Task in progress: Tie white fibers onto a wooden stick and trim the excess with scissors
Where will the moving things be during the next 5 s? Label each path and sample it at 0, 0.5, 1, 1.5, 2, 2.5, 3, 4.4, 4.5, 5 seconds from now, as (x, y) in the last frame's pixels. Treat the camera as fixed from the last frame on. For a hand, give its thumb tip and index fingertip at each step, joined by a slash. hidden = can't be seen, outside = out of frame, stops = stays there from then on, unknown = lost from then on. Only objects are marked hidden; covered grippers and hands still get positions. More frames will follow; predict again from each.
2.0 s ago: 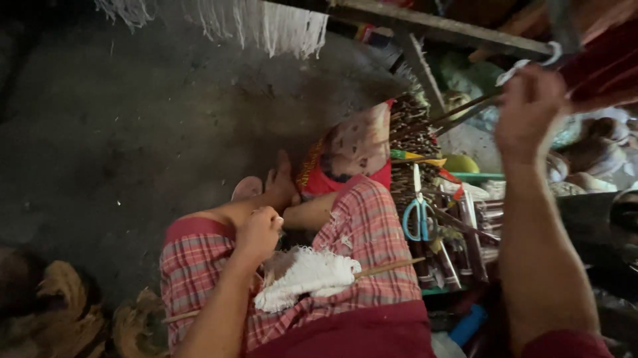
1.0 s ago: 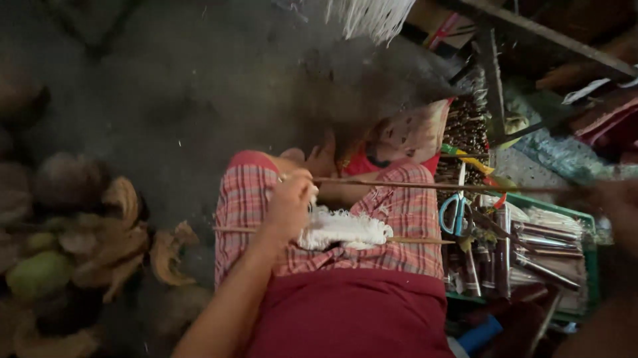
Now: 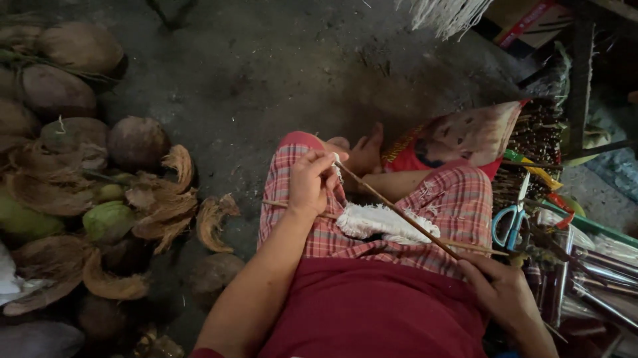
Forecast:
long dark wooden stick: (401, 214) (414, 210) (400, 149) (397, 160) (423, 130) (426, 135) (420, 142) (364, 201) (365, 201) (381, 200)
light wooden stick loaded with white fibers: (384, 225) (384, 225) (389, 224) (396, 221) (398, 203) (397, 211) (401, 216) (392, 228) stops
small bunch of white fibers: hidden hidden hidden hidden hidden (354, 178) (344, 180) (320, 176) (321, 175) (332, 172)
left hand: (332, 155)/(330, 164) (352, 170)/(347, 148) (412, 223)/(427, 211) (377, 216)/(372, 215) (348, 176)/(350, 162) (348, 176)/(350, 152) (341, 165)/(328, 145) (287, 149)/(292, 146) (290, 150)/(297, 150) (310, 150)/(311, 136)
right hand: (463, 266)/(456, 252) (464, 261)/(459, 242) (432, 226)/(432, 218) (443, 236)/(441, 225) (455, 230)/(448, 230) (455, 235)/(447, 233) (453, 238)/(446, 239) (432, 258)/(424, 240) (432, 257)/(425, 241) (441, 258)/(440, 246)

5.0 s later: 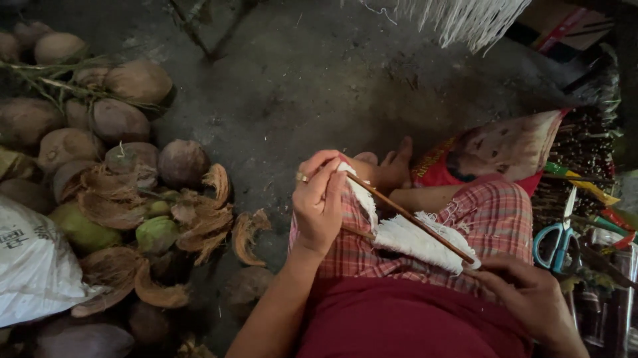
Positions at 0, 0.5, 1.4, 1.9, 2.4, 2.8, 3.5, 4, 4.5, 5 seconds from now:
long dark wooden stick: (411, 218) (429, 211) (417, 170) (406, 129) (365, 269) (355, 303) (374, 286) stops
small bunch of white fibers: (360, 193) (383, 193) (556, 106) (462, 167) (395, 211) (385, 224) (401, 236) (414, 238) (418, 240) (405, 235)
blue-handled scissors: (562, 231) (562, 231) (562, 231) (562, 231) (562, 231) (562, 231) (562, 231) (591, 244) (571, 237) (526, 245)
left hand: (338, 172)/(339, 159) (387, 176)/(393, 171) (423, 205)/(421, 207) (430, 184)/(455, 211) (409, 183)/(417, 190) (387, 161)/(394, 171) (435, 209)/(422, 218) (446, 214)/(439, 222) (449, 223)/(449, 215) (430, 193)/(432, 189)
right hand: (478, 279)/(476, 266) (492, 270)/(489, 266) outside (525, 192)/(523, 182) (449, 281)/(463, 291) (446, 306)/(453, 312) (557, 250)/(578, 248) (559, 255)/(570, 239) (504, 278)/(514, 236) (481, 280)/(488, 247)

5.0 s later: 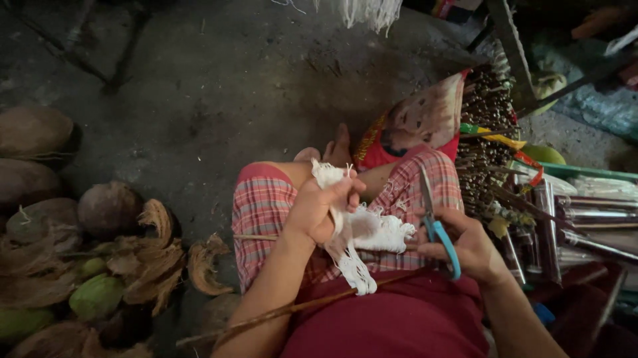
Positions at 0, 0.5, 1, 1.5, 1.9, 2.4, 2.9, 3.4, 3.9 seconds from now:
small bunch of white fibers: (341, 231) (346, 241) (345, 250) stops
blue-handled scissors: (433, 223) (418, 237) (397, 229) (393, 233) (398, 233) (394, 224) (391, 225) stops
left hand: (355, 183)/(357, 178) (375, 205)/(366, 223) (378, 216)/(363, 229) (374, 227)/(372, 236) (370, 226)/(364, 231) (364, 212)/(351, 226) (363, 212)/(347, 226) (364, 219)/(351, 234) (364, 215)/(350, 238)
right hand: (420, 254)/(420, 219) (408, 262)/(403, 219) (392, 261)/(390, 206) (396, 273)/(387, 211) (399, 277)/(391, 218) (387, 260)/(390, 214) (388, 268)/(386, 213) stops

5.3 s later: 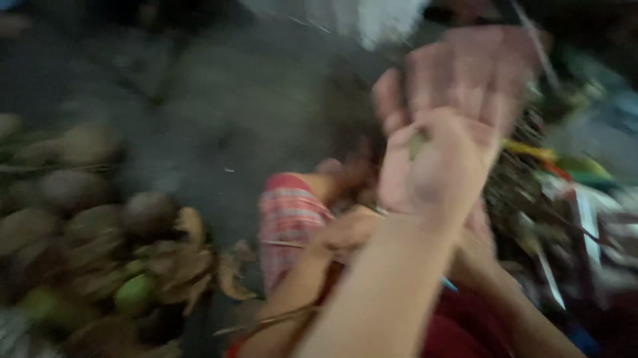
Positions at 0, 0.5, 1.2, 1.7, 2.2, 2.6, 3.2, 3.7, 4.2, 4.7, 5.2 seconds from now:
small bunch of white fibers: hidden (382, 292) (383, 272) (378, 265) (376, 262) (378, 268) (370, 263) (374, 261) (378, 266) stops
blue-handled scissors: (447, 282) (435, 260) (425, 243) (423, 240) (420, 237) (424, 240) (436, 241) (440, 239) (429, 240) (435, 243) (423, 236)
left hand: (437, 239)/(433, 248) (385, 133)/(388, 99) (402, 222)/(394, 226) (395, 221)/(383, 233) (391, 230)/(382, 233) (388, 230)/(382, 231) (391, 220)/(372, 226) (383, 213)/(382, 214) (388, 241)/(386, 234) (385, 209)/(380, 221) (391, 212)/(377, 225)

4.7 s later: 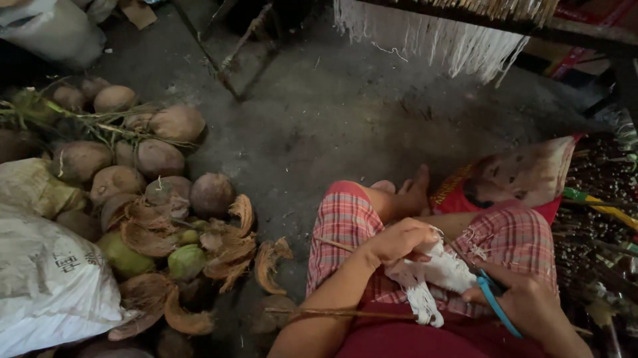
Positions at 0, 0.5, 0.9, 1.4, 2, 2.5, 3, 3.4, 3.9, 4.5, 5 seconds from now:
long dark wooden stick: (369, 314) (369, 314) (369, 314) (369, 314) (369, 314) (369, 314) (369, 314) (369, 314) (459, 177) (538, 132) (464, 176)
small bunch of white fibers: (417, 286) (420, 289) (421, 291) (416, 284) (411, 283) (409, 275) (407, 274) (409, 273) (451, 231) (496, 154) (475, 201)
blue-handled scissors: (482, 280) (472, 271) (471, 271) (485, 270) (516, 250) (625, 239) (593, 251) (595, 246) stops
left hand: (436, 235)/(429, 245) (443, 239)/(427, 248) (445, 243)/(430, 251) (436, 233)/(431, 243) (429, 236)/(431, 231) (433, 230)/(423, 238) (430, 226)/(419, 233) (428, 220)/(421, 227) (408, 201)/(389, 193) (463, 238)/(458, 232) (343, 258)/(343, 274)
right hand: (469, 299)/(469, 258) (458, 294)/(466, 256) (455, 296)/(468, 255) (460, 296)/(469, 258) (509, 269)/(526, 243) (615, 245)/outside (582, 256)/(601, 259) (523, 277)/(527, 268) (518, 277)/(510, 276) (465, 203)/(463, 194) (467, 188)/(477, 210)

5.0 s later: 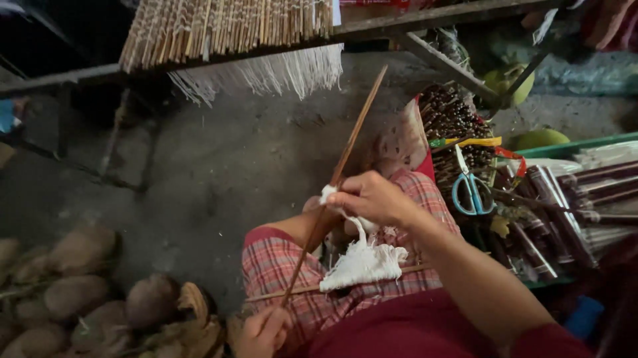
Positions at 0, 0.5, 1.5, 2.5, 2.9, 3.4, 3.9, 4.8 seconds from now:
long dark wooden stick: (334, 184) (308, 207) (314, 204) (302, 231) stops
small bunch of white fibers: (341, 207) (317, 226) (303, 226) (307, 234) (306, 240) (309, 239) (313, 232) (305, 240)
left hand: (281, 307)/(290, 321) (241, 311)/(243, 333) (291, 226)/(286, 239) (300, 233)/(289, 258) (298, 233)/(288, 258) (304, 230)/(289, 259) (302, 232)/(291, 257) (301, 235)/(292, 255)
right hand: (328, 200)/(347, 213) (385, 123)/(391, 98) (345, 174)/(345, 176) (318, 223)/(323, 227) (316, 227)/(316, 224) (320, 219)/(322, 220) (335, 192)/(331, 198) (315, 230)/(311, 226)

